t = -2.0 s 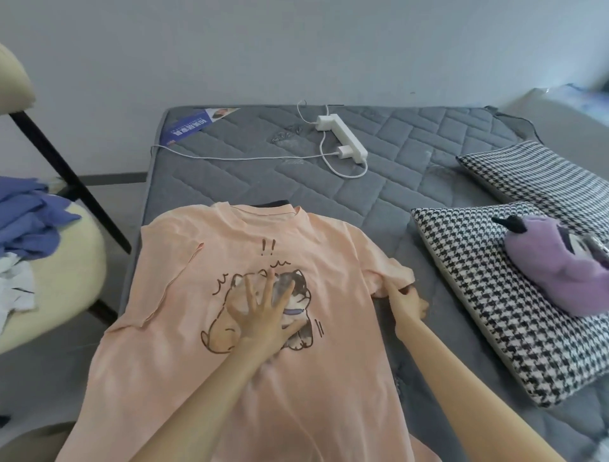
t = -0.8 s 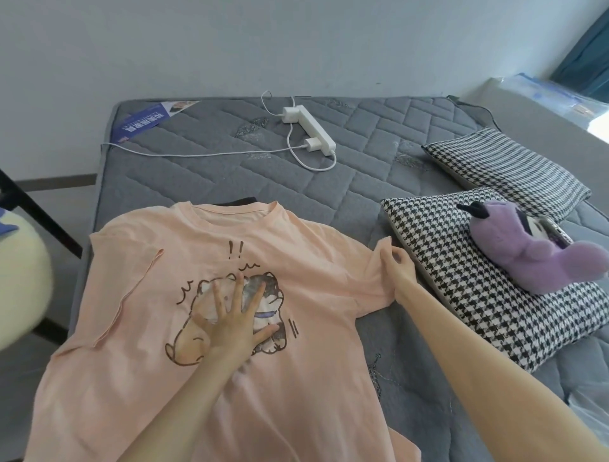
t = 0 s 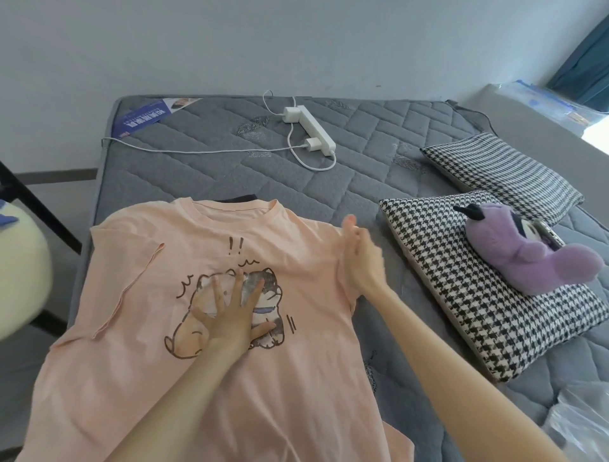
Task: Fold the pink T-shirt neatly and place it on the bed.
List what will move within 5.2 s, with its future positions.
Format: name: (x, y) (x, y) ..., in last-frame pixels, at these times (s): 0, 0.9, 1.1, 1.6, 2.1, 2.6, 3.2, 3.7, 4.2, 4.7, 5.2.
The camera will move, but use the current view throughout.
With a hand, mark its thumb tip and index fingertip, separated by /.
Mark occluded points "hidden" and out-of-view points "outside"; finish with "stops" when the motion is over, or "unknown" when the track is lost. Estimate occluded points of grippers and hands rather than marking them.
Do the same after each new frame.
left hand: (277, 320)/(260, 279) (275, 322)/(260, 279) (276, 322)/(260, 279) (310, 293)/(290, 304) (306, 298)/(305, 314) (306, 301)/(306, 305) (296, 295)/(290, 293) (303, 290)/(302, 295) (297, 298)/(296, 297) (290, 295)/(289, 289) (280, 282)/(287, 277)
right hand: (348, 234)/(347, 227) (349, 305)/(359, 310) (348, 327)/(356, 326) (340, 243)/(327, 231) (343, 216)/(343, 220) (299, 249)/(288, 245) (304, 231)/(298, 231) (301, 241)/(296, 235) (304, 232)/(303, 241) (301, 224)/(297, 228) (313, 237)/(301, 229)

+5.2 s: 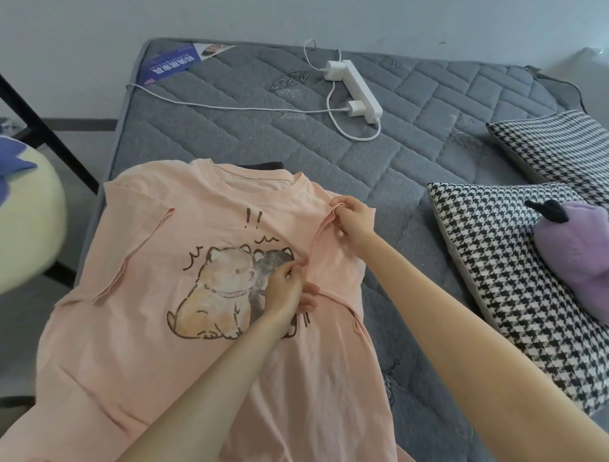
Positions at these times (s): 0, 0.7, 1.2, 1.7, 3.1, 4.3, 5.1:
pink T-shirt with cartoon dogs: (230, 337) (230, 337) (232, 337) (234, 340) (227, 333) (240, 320) (234, 324)
left hand: (298, 266)/(307, 262) (305, 273)/(301, 284) (279, 280)/(278, 270) (209, 297)/(216, 271) (158, 188)/(162, 186) (182, 195)/(174, 150) (179, 194)/(161, 172)
right hand: (342, 218)/(330, 208) (321, 208)/(318, 203) (315, 261)/(321, 236) (309, 260)/(313, 242) (262, 250)/(280, 219) (318, 212)/(332, 176) (317, 219)/(332, 223)

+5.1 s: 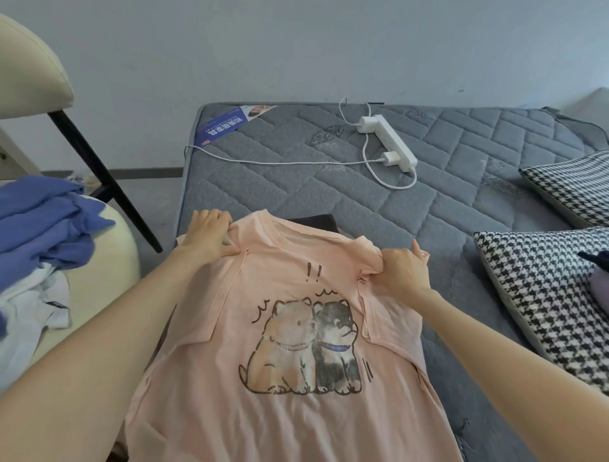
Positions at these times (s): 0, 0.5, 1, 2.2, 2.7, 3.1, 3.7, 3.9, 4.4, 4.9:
pink T-shirt with cartoon dogs: (297, 376) (297, 383) (302, 360) (313, 382) (311, 391) (304, 398) (304, 372) (303, 369) (300, 361) (306, 365)
left hand: (242, 248)/(227, 229) (238, 246)/(230, 224) (206, 196)/(213, 197) (179, 354)/(206, 327) (236, 399)/(237, 363) (245, 394)/(220, 409) (178, 271)/(176, 279) (182, 260)/(190, 278) (167, 252)/(175, 262) (270, 279)/(272, 245)
right hand: (370, 270)/(385, 274) (378, 273)/(394, 277) (400, 221)/(410, 228) (424, 348)/(419, 349) (385, 397)/(377, 367) (342, 400)/(356, 408) (284, 304)/(275, 283) (265, 280)/(262, 255) (264, 262)/(262, 269) (357, 272)/(349, 260)

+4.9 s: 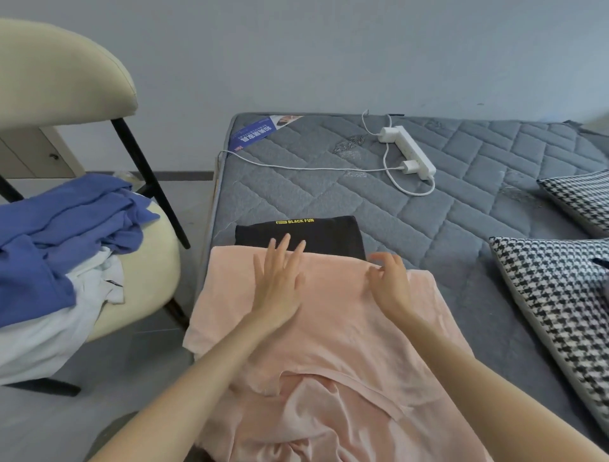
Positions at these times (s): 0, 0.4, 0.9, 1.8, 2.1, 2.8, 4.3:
pink T-shirt with cartoon dogs: (328, 348) (324, 349) (323, 350) (329, 346) (347, 321) (329, 368) (328, 317)
left hand: (298, 269)/(301, 238) (321, 286)/(316, 257) (321, 284)/(313, 255) (255, 267)/(221, 253) (249, 190)/(172, 180) unknown
right hand: (377, 267)/(370, 256) (434, 277)/(429, 282) (439, 279)/(437, 281) (439, 255)/(435, 260) (565, 175)/(545, 188) outside (480, 211)/(459, 205)

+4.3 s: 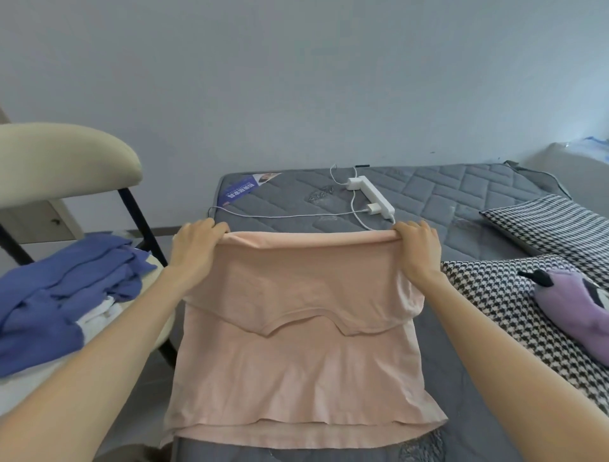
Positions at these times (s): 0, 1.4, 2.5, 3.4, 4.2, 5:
pink T-shirt with cartoon dogs: (303, 335) (299, 383) (301, 382) (295, 385) stops
left hand: (205, 240)/(220, 235) (192, 426)/(222, 380) (307, 380)/(299, 346) (305, 385)/(296, 350) (436, 448)/(436, 419) (420, 422)/(420, 419)
right hand: (413, 239)/(398, 237) (435, 442)/(420, 409) (427, 321)/(428, 329) (437, 358)/(437, 374) (431, 375)/(425, 384) (437, 377)/(441, 373)

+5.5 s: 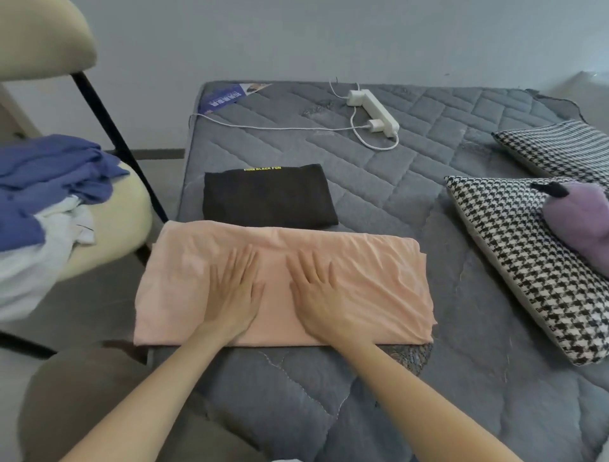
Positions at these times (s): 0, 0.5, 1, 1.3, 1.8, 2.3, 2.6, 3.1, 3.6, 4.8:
pink T-shirt with cartoon dogs: (284, 286) (288, 287) (289, 286) (282, 284) (276, 283) (275, 288) (275, 292) (284, 286) (282, 286) (207, 240)
left hand: (260, 279)/(252, 248) (204, 251)/(192, 226) (175, 270)/(160, 250) (167, 289)/(165, 292) (158, 297)/(153, 304) (153, 305)/(147, 307) (210, 330)/(164, 272) (225, 332)/(222, 293) (231, 335)/(233, 281) (104, 80)/(124, 67)
right hand: (298, 280)/(295, 254) (344, 259)/(357, 239) (334, 260)/(339, 241) (253, 248)/(248, 230) (205, 234)/(212, 228) (214, 238)/(229, 236) (231, 242)/(250, 243) (241, 232)/(253, 242) (240, 219)/(250, 229) (286, 155)/(303, 103)

